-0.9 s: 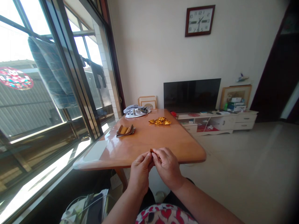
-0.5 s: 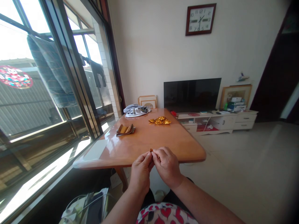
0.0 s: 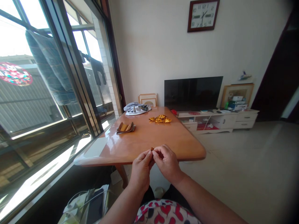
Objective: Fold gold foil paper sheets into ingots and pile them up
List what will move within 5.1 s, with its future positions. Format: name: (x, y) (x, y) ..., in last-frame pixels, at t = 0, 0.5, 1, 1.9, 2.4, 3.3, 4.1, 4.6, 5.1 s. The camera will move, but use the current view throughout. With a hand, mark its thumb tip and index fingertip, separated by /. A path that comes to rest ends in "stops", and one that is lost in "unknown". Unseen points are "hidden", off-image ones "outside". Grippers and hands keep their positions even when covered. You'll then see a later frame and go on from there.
gold foil paper ingot: (152, 150) (153, 150) (154, 151) (156, 155) (158, 160) (159, 163) (157, 159) stops
left hand: (153, 152)/(154, 150) (155, 152)/(156, 150) (155, 153)/(155, 148) (159, 155)/(160, 155) (160, 155)/(160, 160) (160, 158)/(160, 164) (154, 161)/(154, 166) (152, 162)/(153, 163) (147, 156)/(151, 157)
right hand: (156, 153)/(155, 155) (156, 151)/(156, 152) (156, 151)/(155, 154) (158, 151)/(157, 152) (160, 149)/(160, 156) (161, 150)/(161, 154) (163, 147)/(163, 152) stops

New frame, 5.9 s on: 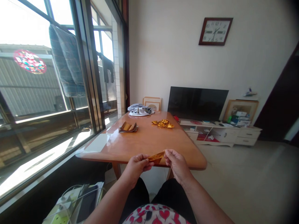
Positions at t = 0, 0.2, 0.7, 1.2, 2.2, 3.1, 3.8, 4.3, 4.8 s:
gold foil paper ingot: (157, 157) (156, 157) (157, 157) (157, 157) (156, 156) (153, 151) (154, 152) stops
left hand: (152, 160)/(150, 158) (151, 159)/(150, 157) (152, 159)/(152, 159) (151, 160)/(153, 158) (149, 159)/(150, 155) (149, 153)/(147, 152) (150, 156)/(148, 150) stops
right hand: (168, 150)/(165, 155) (168, 151)/(166, 152) (165, 155)/(164, 154) (165, 158)/(165, 156) (163, 159)/(163, 157) (160, 155)/(161, 151) (160, 156)/(158, 153) stops

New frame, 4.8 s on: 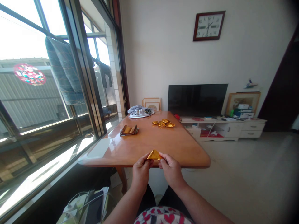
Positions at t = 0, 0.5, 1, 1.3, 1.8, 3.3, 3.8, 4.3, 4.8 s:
gold foil paper ingot: (154, 156) (155, 156) (155, 155) (156, 155) (156, 155) (156, 157) (156, 156) (158, 145) (159, 135)
left hand: (152, 160)/(150, 153) (152, 160)/(151, 154) (152, 160)/(150, 155) (153, 160)/(152, 157) (153, 160)/(153, 157) (152, 161)/(152, 159) (154, 163)/(154, 156) (152, 147)/(153, 143) (156, 134)/(154, 130)
right hand: (161, 159)/(159, 153) (161, 159)/(159, 153) (161, 158)/(160, 153) (162, 157)/(160, 155) (163, 156)/(161, 154) (164, 158)/(163, 157) (163, 159)/(160, 158) (164, 144)/(164, 146) (164, 135)/(164, 136)

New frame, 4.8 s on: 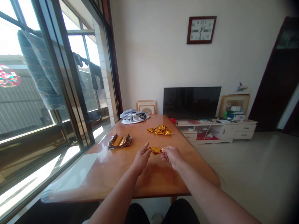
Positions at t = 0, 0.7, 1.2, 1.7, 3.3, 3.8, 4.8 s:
gold foil paper ingot: (156, 150) (154, 143) (150, 143) (149, 144) (158, 134) (155, 133) hidden
left hand: (152, 150)/(149, 143) (148, 137)/(155, 141) (145, 138)/(152, 141) (145, 138)/(152, 142) (134, 136)/(139, 139) (123, 134)/(123, 135) (126, 139)/(127, 140)
right hand: (162, 150)/(162, 151) (159, 143)/(157, 143) (153, 146)/(153, 140) (151, 149)/(152, 140) (156, 134)/(157, 135) (153, 135)/(155, 134) (156, 143)/(155, 145)

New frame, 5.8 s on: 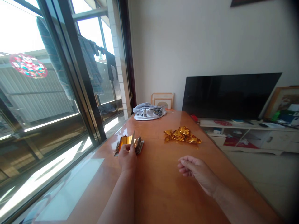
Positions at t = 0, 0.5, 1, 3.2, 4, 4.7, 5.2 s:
gold foil sheet with white back: (127, 141) (164, 143) (173, 152) (176, 165) stops
left hand: (134, 144)/(133, 148) (168, 157)/(170, 159) (184, 166)/(182, 162) unknown
right hand: (181, 160)/(179, 165) (182, 158)/(175, 158) (183, 159)/(176, 155) (190, 182)/(188, 183) (186, 179)/(186, 183) (185, 176)/(188, 179) (186, 177)/(189, 179)

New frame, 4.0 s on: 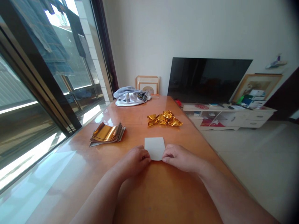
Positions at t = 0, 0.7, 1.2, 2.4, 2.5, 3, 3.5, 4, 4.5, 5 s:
left hand: (149, 160)/(149, 164) (148, 158)/(145, 161) (145, 157)/(141, 161) (149, 158)/(154, 159) (152, 159)/(156, 160) (155, 164)/(157, 167) (156, 166)/(157, 166) (157, 169)/(158, 167) (157, 167)/(158, 165) (161, 177)/(157, 171)
right hand: (165, 160)/(165, 164) (164, 158)/(167, 160) (165, 158)/(168, 160) (164, 158)/(167, 159) (164, 158)/(167, 159) (165, 160)/(171, 158) (171, 151)/(170, 154) (162, 171)/(161, 159) (163, 170)/(165, 157) (164, 171)/(165, 158)

